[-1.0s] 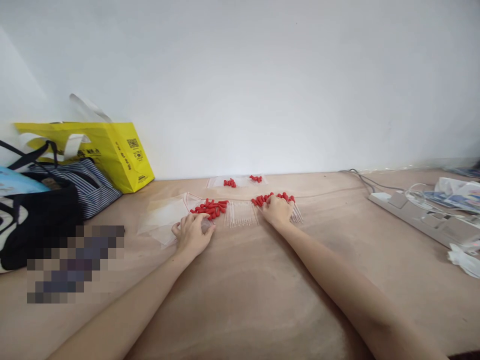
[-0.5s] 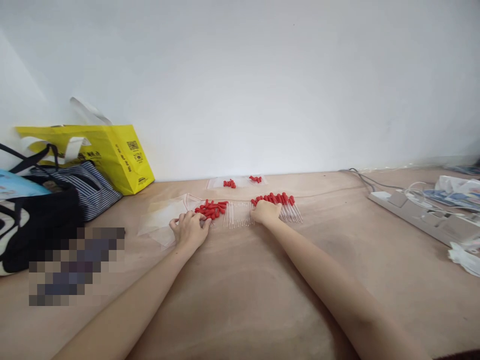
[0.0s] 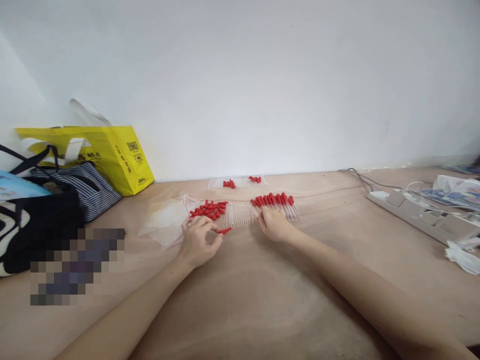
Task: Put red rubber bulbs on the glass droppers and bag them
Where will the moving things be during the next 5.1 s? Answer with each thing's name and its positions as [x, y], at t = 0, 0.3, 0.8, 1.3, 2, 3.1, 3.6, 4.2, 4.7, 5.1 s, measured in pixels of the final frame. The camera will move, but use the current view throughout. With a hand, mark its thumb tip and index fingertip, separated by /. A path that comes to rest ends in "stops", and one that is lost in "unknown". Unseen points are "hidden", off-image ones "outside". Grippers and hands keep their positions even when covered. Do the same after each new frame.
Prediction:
red rubber bulb: [224, 231] [236, 243] [236, 238] [238, 236] [240, 246] [253, 203] [254, 201] hidden hidden hidden
clear glass dropper tube: [257, 213] [261, 230] [253, 237] [253, 237] [251, 244] [261, 213] hidden hidden hidden hidden
red rubber bulb: hidden hidden hidden hidden hidden hidden hidden [211, 215] [234, 233] [241, 243]
clear glass dropper tube: hidden hidden hidden hidden hidden hidden hidden hidden [262, 220] [264, 233]
left hand: [219, 233]/[218, 234] [234, 247]/[235, 239] [239, 238]/[241, 239] [240, 237]/[243, 238] [245, 246]/[244, 250] [216, 222]/[212, 216] [212, 220]/[210, 217] [211, 218]/[210, 219] [227, 235]/[227, 235] [247, 248]/[247, 243]
right hand: [261, 219]/[261, 220] [271, 234]/[259, 231] [261, 240]/[255, 239] [259, 240]/[251, 238] [263, 244]/[251, 246] [260, 215]/[259, 214] [255, 210]/[254, 210] [251, 212]/[253, 212] [269, 225]/[266, 227] [274, 236]/[265, 235]

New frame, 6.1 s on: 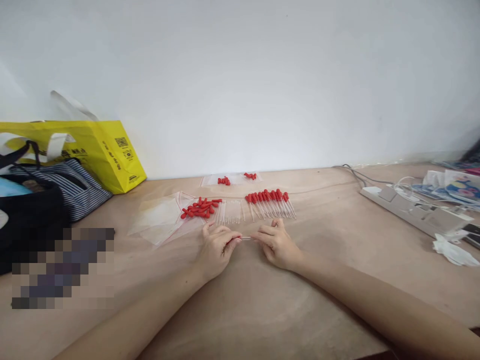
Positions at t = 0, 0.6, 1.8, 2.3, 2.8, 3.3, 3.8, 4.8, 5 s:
red rubber bulb: [233, 239] [230, 238] [236, 213] [244, 200] [243, 200] stops
clear glass dropper tube: [248, 238] [246, 236] [249, 222] hidden hidden hidden [245, 213] stops
red rubber bulb: hidden hidden hidden hidden [200, 214] [215, 219] [231, 239] [233, 236] [229, 239]
clear glass dropper tube: hidden hidden hidden hidden hidden [244, 204] [255, 232] [248, 236] [247, 237]
left hand: [238, 238]/[242, 239] [240, 239]/[241, 237] [224, 224]/[220, 210] [199, 217]/[199, 212] [200, 214]/[202, 215] [214, 222]/[221, 216] [229, 241]/[232, 238] [235, 236]/[237, 239] [237, 240]/[239, 242]
right hand: [260, 239]/[249, 240] [253, 237]/[246, 240] [256, 226]/[252, 228] [247, 210]/[248, 208] [245, 210]/[245, 211] [249, 211]/[250, 210] [273, 231]/[259, 230] [255, 237]/[251, 239] [258, 237]/[252, 241]

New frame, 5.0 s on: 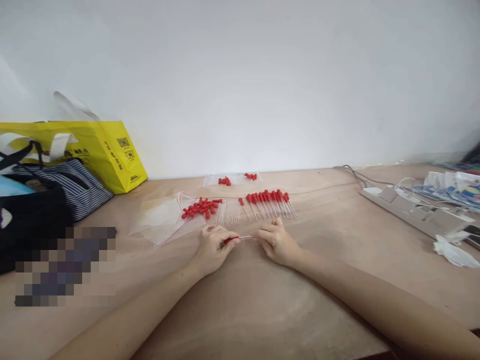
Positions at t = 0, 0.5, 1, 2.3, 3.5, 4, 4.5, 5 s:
red rubber bulb: [230, 239] [230, 241] [232, 240] [238, 206] hidden [240, 200] stops
clear glass dropper tube: [247, 237] [247, 238] [249, 237] [248, 216] hidden [246, 212] stops
red rubber bulb: hidden hidden hidden hidden hidden [182, 213] [185, 213] [234, 235]
clear glass dropper tube: hidden hidden hidden hidden hidden [252, 207] [267, 218] [251, 232]
left hand: [238, 240]/[240, 242] [240, 241]/[240, 244] [241, 247]/[239, 235] [222, 225]/[217, 209] [198, 213]/[188, 215] [184, 214]/[179, 207] [193, 215]/[189, 205] [236, 238]/[240, 237]
right hand: [258, 237]/[253, 241] [255, 237]/[251, 241] [254, 234]/[253, 241] [253, 218]/[250, 221] unknown

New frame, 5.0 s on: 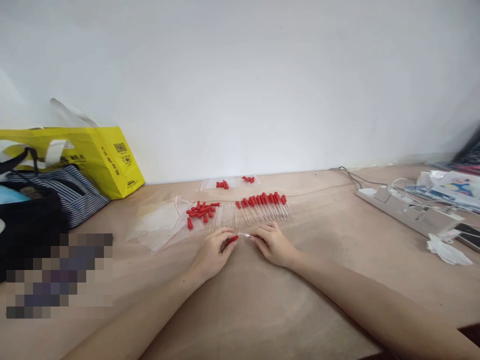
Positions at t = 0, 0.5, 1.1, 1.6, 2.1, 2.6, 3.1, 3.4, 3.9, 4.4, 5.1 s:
red rubber bulb: [233, 239] [230, 242] [229, 249] [232, 244] [230, 239] [243, 206] [243, 202] hidden hidden hidden hidden
clear glass dropper tube: [249, 236] [246, 240] [245, 245] [248, 242] [245, 239] [250, 215] hidden hidden hidden hidden hidden
red rubber bulb: [190, 223] [190, 223] [190, 223] [190, 223] [190, 223] [190, 223] [188, 223] [186, 223] [206, 228] [229, 238] [227, 246]
left hand: [235, 242]/[238, 241] [236, 241]/[239, 243] [239, 248]/[238, 253] [238, 245]/[238, 246] [237, 241]/[238, 243] [204, 220]/[201, 213] [196, 221]/[191, 222] [189, 222]/[183, 215] [211, 228]/[212, 229] [230, 240]/[235, 238] [236, 245]/[236, 248]
right hand: [254, 239]/[249, 239] [253, 241]/[246, 242] [250, 244]/[246, 247] [250, 240]/[248, 244] [249, 240]/[245, 242] [252, 218]/[250, 218] [244, 211]/[245, 212] [237, 215]/[241, 216] [243, 215]/[243, 214] [257, 236]/[246, 235] [255, 242]/[248, 244]

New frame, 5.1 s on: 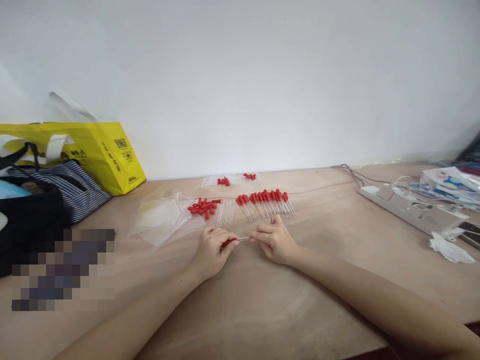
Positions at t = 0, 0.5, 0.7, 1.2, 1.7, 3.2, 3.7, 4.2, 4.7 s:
red rubber bulb: [229, 242] [231, 244] [230, 243] [229, 240] [249, 200] hidden hidden hidden hidden
clear glass dropper tube: [245, 238] [246, 241] [245, 240] [245, 239] [255, 208] hidden hidden hidden hidden
red rubber bulb: hidden hidden hidden hidden hidden [218, 215] [232, 239] [233, 231] [233, 234]
clear glass dropper tube: hidden hidden hidden hidden hidden [243, 206] [250, 225] [247, 227] [246, 234]
left hand: [238, 241]/[237, 245] [241, 243]/[240, 248] [241, 242]/[240, 246] [238, 240]/[240, 241] [208, 219]/[203, 211] [215, 226]/[221, 221] [234, 240]/[236, 236] [232, 233]/[237, 232] [235, 236]/[238, 239]
right hand: [256, 238]/[249, 241] [250, 241]/[245, 244] [248, 240]/[244, 242] [248, 242]/[246, 241] [257, 206]/[256, 207] [247, 213]/[247, 214] [264, 228]/[255, 226] [264, 234]/[248, 225] [256, 236]/[246, 234]

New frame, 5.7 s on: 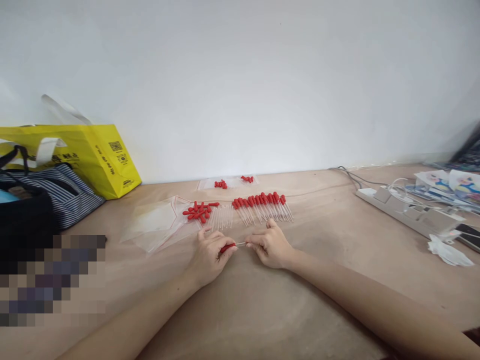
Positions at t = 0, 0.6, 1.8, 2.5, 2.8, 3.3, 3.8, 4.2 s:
red rubber bulb: [227, 247] [225, 248] [244, 204] [241, 203] hidden hidden hidden hidden
clear glass dropper tube: [243, 243] [240, 244] [252, 211] hidden hidden hidden hidden hidden
red rubber bulb: hidden hidden hidden hidden hidden [194, 216] [224, 243] [229, 248]
clear glass dropper tube: hidden hidden hidden hidden hidden hidden [250, 218] [251, 229]
left hand: [234, 246]/[234, 249] [236, 247]/[234, 251] [213, 226]/[213, 216] [203, 226]/[201, 223] [198, 222]/[195, 222] [195, 216]/[194, 216] [215, 243]/[216, 242] [228, 249]/[232, 247]
right hand: [251, 244]/[245, 246] [246, 245]/[240, 248] [252, 216]/[250, 214] [244, 209]/[246, 212] [230, 213]/[237, 215] [232, 213]/[234, 215] [254, 223]/[252, 224] [260, 232]/[250, 231]

